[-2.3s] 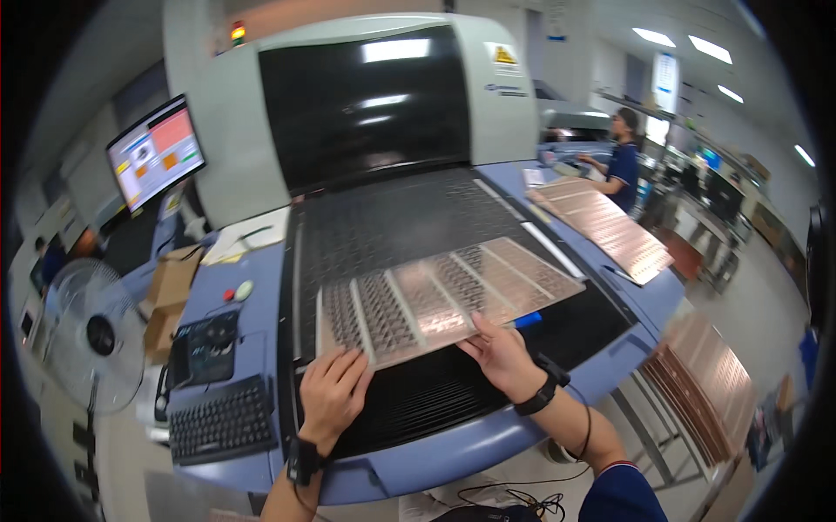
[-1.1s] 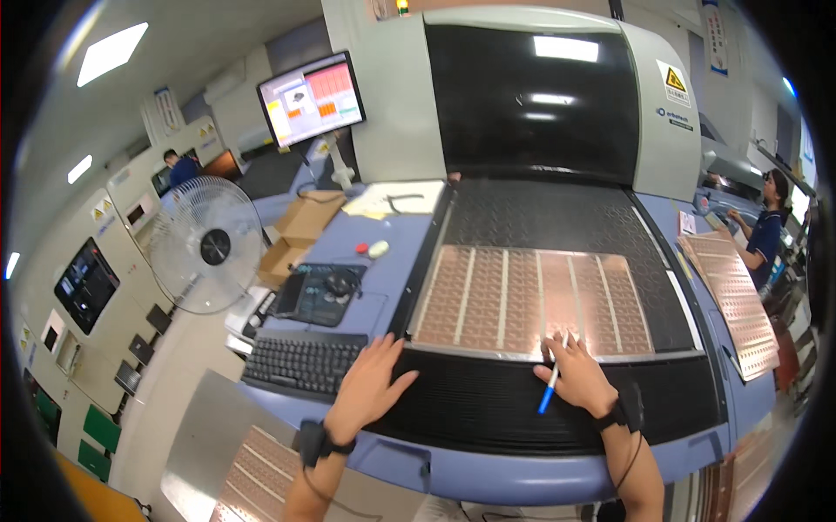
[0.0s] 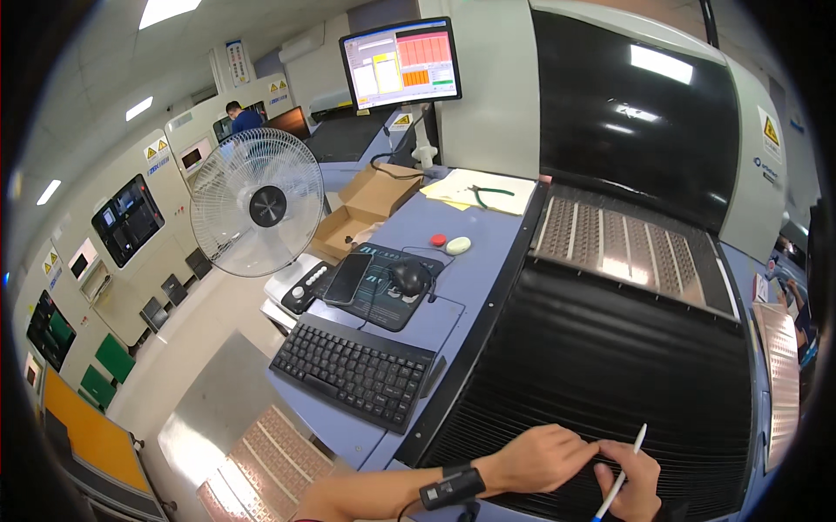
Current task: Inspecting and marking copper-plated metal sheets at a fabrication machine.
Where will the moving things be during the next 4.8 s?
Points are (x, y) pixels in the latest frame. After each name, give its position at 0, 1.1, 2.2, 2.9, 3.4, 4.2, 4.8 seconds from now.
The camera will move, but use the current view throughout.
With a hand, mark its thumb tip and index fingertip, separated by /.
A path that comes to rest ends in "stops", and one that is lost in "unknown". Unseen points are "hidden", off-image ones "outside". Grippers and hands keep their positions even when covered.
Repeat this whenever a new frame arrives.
white marker pen with blue cap: (620, 478) (610, 491) (575, 486) (588, 475) (593, 462) (595, 455) (591, 452)
left hand: (579, 460)/(589, 444) (577, 474)/(585, 467) (552, 460)/(565, 457) (560, 458)/(575, 457) outside outside outside
right hand: (599, 465)/(605, 443) (583, 483)/(590, 470) (565, 471)/(573, 463) (586, 454)/(590, 448) (596, 438)/(597, 432) (593, 432)/(591, 424) (582, 428)/(583, 417)

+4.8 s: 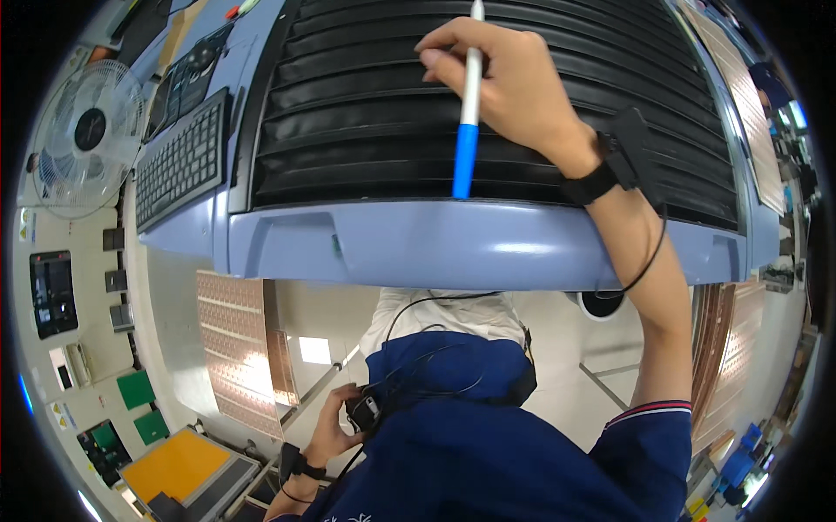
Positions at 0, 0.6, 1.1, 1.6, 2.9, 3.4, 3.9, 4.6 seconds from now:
white marker pen with blue cap: (470, 97) (496, 121) (478, 119) (492, 113) (627, 28) (630, 29) (585, 78) (550, 101)
left hand: (370, 432)/(358, 396) (380, 435)/(384, 407) (381, 411)/(374, 390) (339, 397)/(334, 372) (333, 11)/outside (442, 55)/(409, 3) (398, 65)/(368, 34) (336, 88)/(314, 63)
right hand: (429, 61)/(429, 51) (446, 83)/(443, 71) (437, 86)/(433, 80) (458, 81)/(454, 69) outside (570, 14)/(546, 27) (563, 53)/(561, 35) (525, 87)/(536, 60)

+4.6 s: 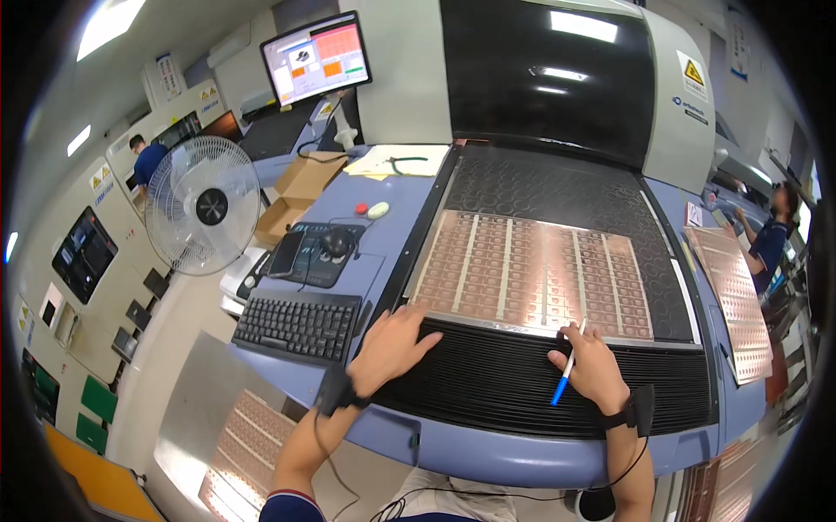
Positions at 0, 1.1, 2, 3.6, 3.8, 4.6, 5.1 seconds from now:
white marker pen with blue cap: (568, 364) (565, 352) (537, 341) (600, 352) (598, 355) (607, 354) (594, 362)
left hand: (436, 335)/(424, 308) (474, 352)/(479, 341) (427, 361)/(438, 354) outside outside outside outside
right hand: (553, 355)/(565, 333) (555, 335)/(566, 315) (538, 332)/(549, 324) (566, 329)/(566, 311) (561, 332)/(563, 311) (570, 330)/(575, 311) (558, 340)/(563, 325)

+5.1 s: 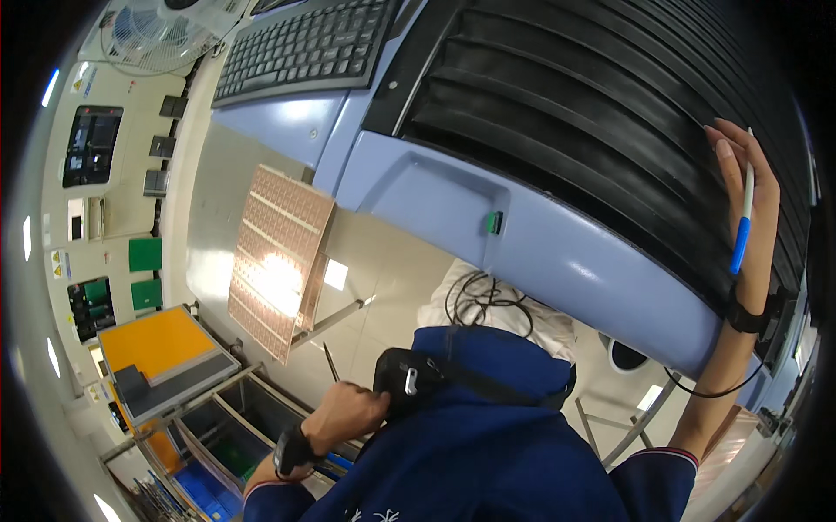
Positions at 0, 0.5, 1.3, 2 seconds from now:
white marker pen with blue cap: (747, 202) (741, 210) (762, 200) (750, 164)
left hand: (379, 412)/(374, 407) (385, 410)/(372, 402) (505, 251)/(465, 229) (595, 6)/outside
right hand: (718, 140)/(717, 123) (712, 141)/(713, 123) (740, 129)/(731, 111) (742, 107)/(733, 99)

